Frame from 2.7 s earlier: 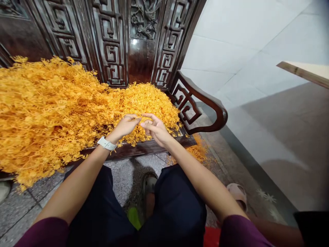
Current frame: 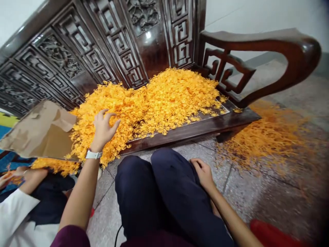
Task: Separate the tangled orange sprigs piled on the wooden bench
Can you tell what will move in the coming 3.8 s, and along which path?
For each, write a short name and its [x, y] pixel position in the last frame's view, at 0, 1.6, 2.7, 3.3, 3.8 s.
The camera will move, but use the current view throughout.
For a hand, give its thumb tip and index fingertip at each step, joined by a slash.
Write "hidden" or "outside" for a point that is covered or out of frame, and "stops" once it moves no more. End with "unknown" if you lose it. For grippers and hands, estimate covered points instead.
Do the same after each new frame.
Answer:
branched orange sprig: hidden hidden [131, 127] [144, 143] [143, 145]
left hand: [120, 121]/[116, 115] [106, 119]/[101, 113] [122, 113]/[130, 120] [149, 130]/[148, 132] [126, 117]/[127, 123]
right hand: [191, 160]/[190, 162] [149, 118]/[153, 120] [145, 130]/[149, 130] [154, 122]/[159, 133] [144, 129]/[152, 134]

